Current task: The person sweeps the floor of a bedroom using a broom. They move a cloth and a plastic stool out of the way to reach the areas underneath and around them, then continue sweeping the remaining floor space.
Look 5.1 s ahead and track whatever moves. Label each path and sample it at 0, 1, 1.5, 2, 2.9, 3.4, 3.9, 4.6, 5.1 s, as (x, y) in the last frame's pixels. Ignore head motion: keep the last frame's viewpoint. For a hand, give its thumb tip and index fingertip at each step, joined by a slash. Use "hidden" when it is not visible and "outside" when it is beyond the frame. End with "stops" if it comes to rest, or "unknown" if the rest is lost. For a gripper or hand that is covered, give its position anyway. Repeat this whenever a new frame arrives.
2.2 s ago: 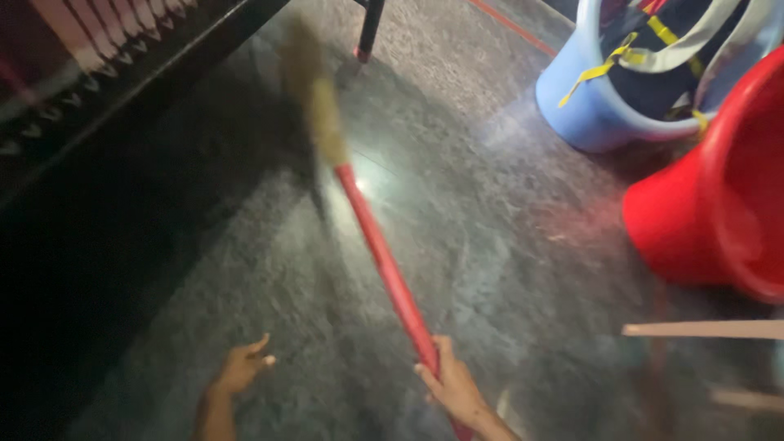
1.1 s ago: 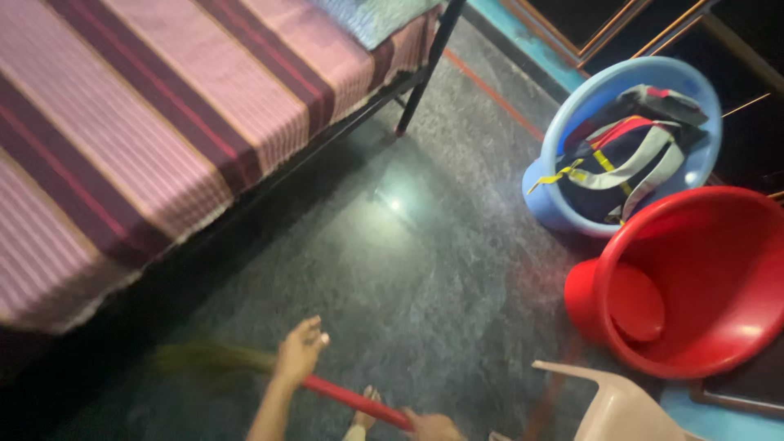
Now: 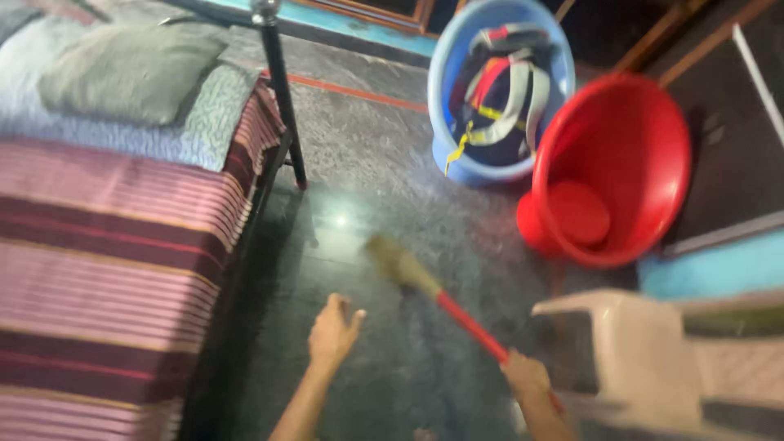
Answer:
grass broom with red handle: (458, 314) outside (393, 381) (345, 398) (424, 365) (473, 426) (523, 382) (476, 275) (443, 307)
left hand: (362, 313)/(344, 302) (373, 426)/(385, 394) (346, 370)/(358, 347) (372, 304)/(382, 285) (415, 382)/(416, 362) (451, 377)/(452, 356) (432, 343)/(432, 329) (429, 273)/(431, 262) (451, 306)/(451, 292)
right hand: (496, 359)/(509, 355) outside (362, 421)/(372, 420) (309, 421)/(314, 428) (421, 388)/(423, 382) outside outside (455, 338)/(466, 334) (441, 345)/(447, 338)

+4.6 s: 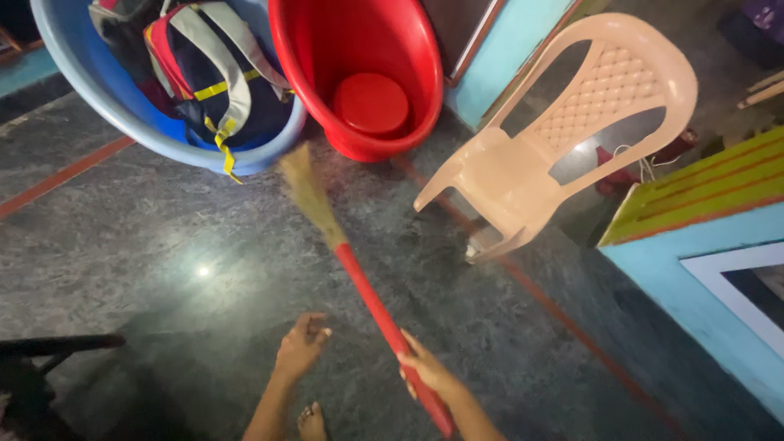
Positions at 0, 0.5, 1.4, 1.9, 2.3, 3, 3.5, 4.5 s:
grass broom with red handle: (361, 284) (365, 332) (502, 293) (570, 193) (600, 162) (593, 236) (674, 334) outside
beige plastic chair: (533, 153) (533, 153) (533, 153) (533, 153) (533, 153) (528, 202) (606, 288) (642, 323)
left hand: (327, 333)/(318, 318) (370, 327)/(358, 314) (521, 340)/(504, 295) (580, 211)/(560, 203) (606, 159)/(598, 156) (606, 224)/(589, 225) (696, 320)/(681, 314) outside
right hand: (400, 358)/(402, 333) (395, 365)/(392, 346) (563, 326)/(533, 312) (646, 174)/(633, 167) (659, 98)/(680, 74) (657, 176)/(650, 171) outside/(771, 275) outside/(768, 400)

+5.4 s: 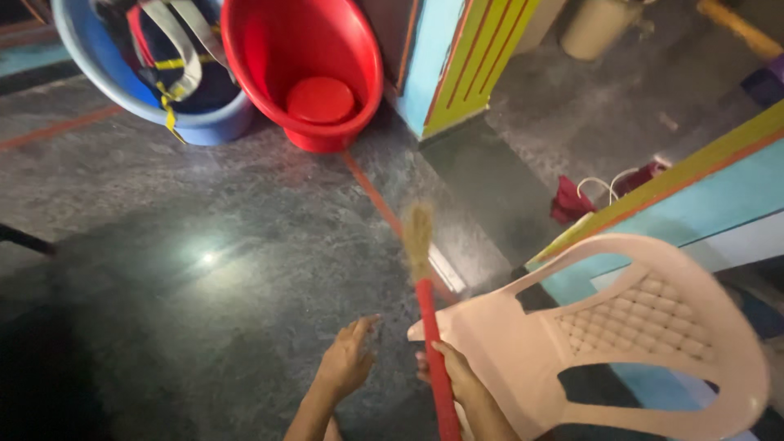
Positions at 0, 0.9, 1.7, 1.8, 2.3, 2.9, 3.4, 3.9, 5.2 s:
grass broom with red handle: (429, 318) (448, 289) (444, 219) (410, 216) (481, 204) (356, 189) (308, 240) (343, 253) (176, 185)
left hand: (371, 356)/(375, 318) (357, 270)/(355, 243) (410, 203)/(407, 185) (410, 202)/(407, 185) (395, 195)/(387, 177) (356, 217)/(345, 198) (267, 223)/(261, 205) (232, 245)/(228, 226) (126, 208)/(125, 194)
right hand: (439, 345)/(431, 347) (422, 306)/(421, 309) (436, 238)/(441, 239) (419, 228)/(423, 229) (468, 220)/(472, 223) (388, 229)/(392, 215) (303, 259)/(313, 249) (331, 307)/(354, 291) (184, 214)/(195, 211)

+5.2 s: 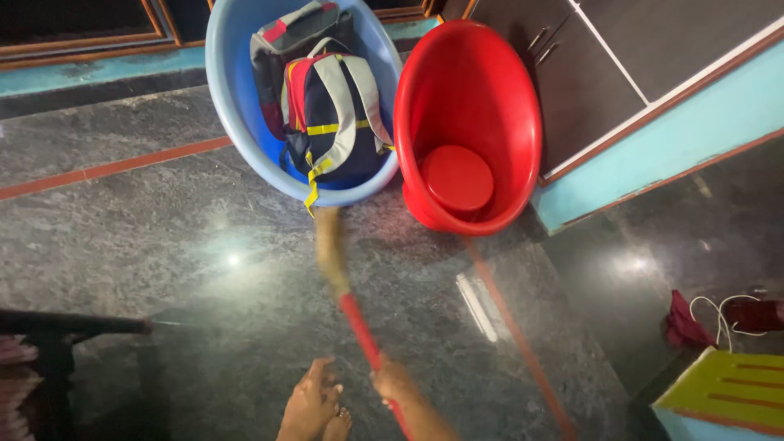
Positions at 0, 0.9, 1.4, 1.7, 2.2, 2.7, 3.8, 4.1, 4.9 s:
grass broom with red handle: (356, 321) (204, 334) (125, 436) (160, 339) (162, 380) (358, 359) (278, 279) (368, 256) (486, 95)
left hand: (338, 389)/(330, 361) (156, 411)/(149, 382) (67, 400)/(54, 371) (70, 406)/(59, 376) (143, 390)/(136, 363) (172, 373)/(166, 348) (286, 351)/(260, 324) (367, 259)/(371, 228) (508, 85)/(497, 84)
right hand: (374, 372)/(378, 359) (218, 373)/(241, 354) outside (180, 404)/(199, 378) (190, 422)/(184, 412) (334, 376)/(352, 361) (316, 304)/(309, 301) (394, 238)/(397, 264) (515, 73)/(507, 79)

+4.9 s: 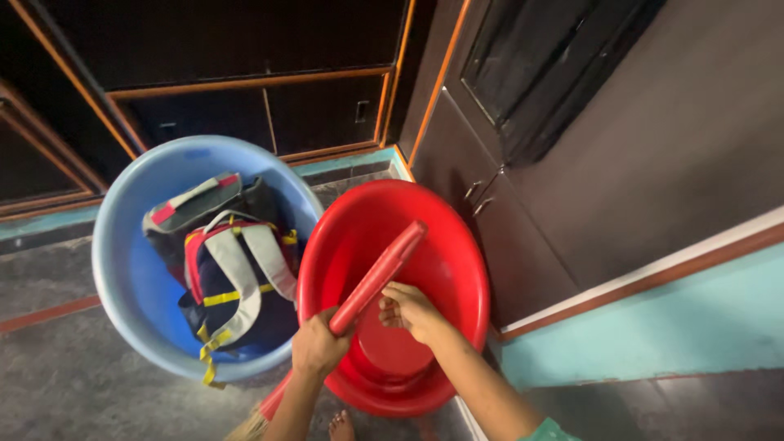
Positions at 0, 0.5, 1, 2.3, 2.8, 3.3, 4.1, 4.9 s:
grass broom with red handle: (326, 336) (368, 261) (402, 261) outside outside outside outside outside
red plastic tub chair: (392, 299) (392, 299) (392, 299) outside outside outside outside outside
left hand: (354, 324)/(346, 316) (385, 249)/(375, 250) (409, 247)/(403, 245) outside outside outside outside outside
right hand: (386, 288)/(379, 291) (439, 240)/(433, 243) (432, 222)/(437, 195) outside/(441, 415) outside outside outside outside

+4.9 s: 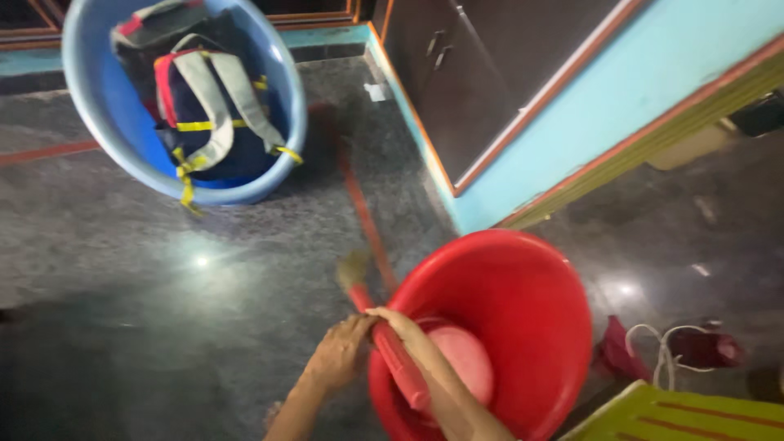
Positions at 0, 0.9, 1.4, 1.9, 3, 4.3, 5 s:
grass broom with red handle: (377, 323) (348, 290) (297, 235) (350, 224) (376, 226) hidden (369, 117)
left hand: (365, 352)/(373, 314) (231, 326)/(223, 299) (247, 277)/(235, 250) (276, 225)/(258, 199) (313, 166)/(311, 141) (299, 129)/(289, 107) (341, 112)/(327, 89)
right hand: (383, 344)/(381, 342) (316, 339)/(320, 343) (310, 289)/(316, 289) (396, 239)/(396, 233) (345, 231)/(351, 240) unknown

